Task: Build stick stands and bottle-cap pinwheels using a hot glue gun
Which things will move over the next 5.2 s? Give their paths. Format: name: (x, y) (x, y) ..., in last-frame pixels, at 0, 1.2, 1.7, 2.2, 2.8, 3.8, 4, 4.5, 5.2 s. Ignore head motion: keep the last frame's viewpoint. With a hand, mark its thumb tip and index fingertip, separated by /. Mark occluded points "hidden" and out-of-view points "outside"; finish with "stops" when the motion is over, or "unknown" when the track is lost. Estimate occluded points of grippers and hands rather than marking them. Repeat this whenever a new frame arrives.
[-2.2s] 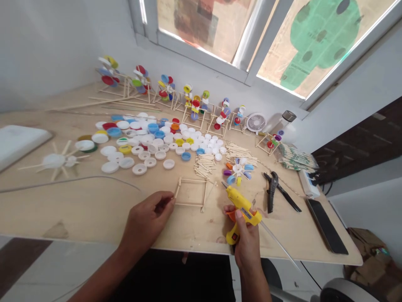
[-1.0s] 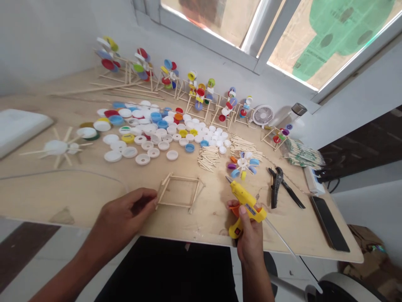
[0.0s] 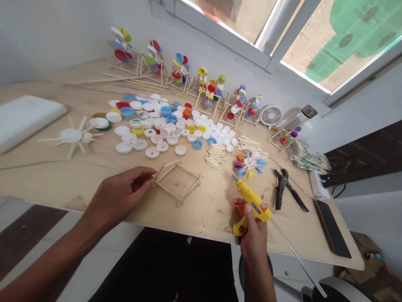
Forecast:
yellow hot glue gun: (251, 204) (251, 204) (251, 205) (251, 204) (252, 205) (231, 187) (225, 181) (216, 178) (214, 178)
right hand: (246, 203)/(240, 203) (246, 203)/(239, 203) (245, 204)/(241, 203) (246, 204)/(241, 204) (245, 204)/(240, 203) (226, 188)/(219, 186) (220, 182)/(214, 182) (210, 178)/(204, 177) (208, 178)/(201, 182)

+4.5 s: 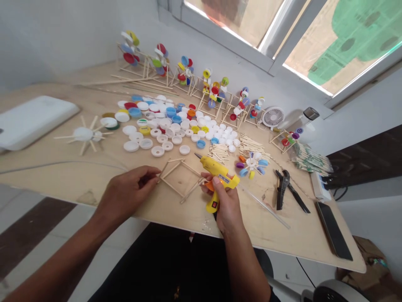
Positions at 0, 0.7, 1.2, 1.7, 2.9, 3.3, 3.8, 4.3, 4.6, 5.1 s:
yellow hot glue gun: (219, 176) (218, 176) (216, 175) (216, 175) (233, 198) (226, 197) (223, 195) stops
left hand: (157, 179)/(159, 175) (157, 178)/(160, 174) (157, 178)/(160, 175) (158, 188)/(162, 184) (199, 183)/(197, 182) (198, 184)/(195, 184) (197, 184)/(196, 183) stops
right hand: (214, 176)/(208, 176) (212, 176)/(205, 180) (210, 176)/(204, 180) (210, 175)/(204, 179) (227, 200)/(221, 201) (220, 202)/(219, 207) (218, 200)/(218, 204) stops

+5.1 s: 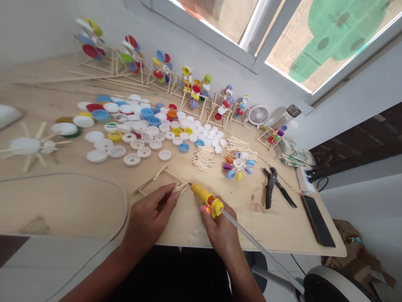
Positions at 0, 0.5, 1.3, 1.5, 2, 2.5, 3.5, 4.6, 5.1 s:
yellow hot glue gun: (208, 200) (208, 201) (213, 198) (224, 197) (280, 219) (301, 210) (279, 196) (281, 199) (281, 199)
left hand: (178, 193)/(179, 189) (178, 193)/(179, 189) (177, 193)/(179, 189) (177, 194)/(178, 190) (178, 195)/(179, 188) (178, 195)/(176, 189) (175, 194)/(175, 187) (166, 202)/(170, 191) (126, 193)/(132, 181)
right hand: (202, 206)/(204, 209) (203, 205)/(205, 210) (206, 203)/(206, 204) (216, 200)/(211, 199) (265, 217)/(263, 211) (296, 213)/(299, 205) (283, 205)/(284, 192) (170, 200)/(167, 198) (167, 198)/(165, 203)

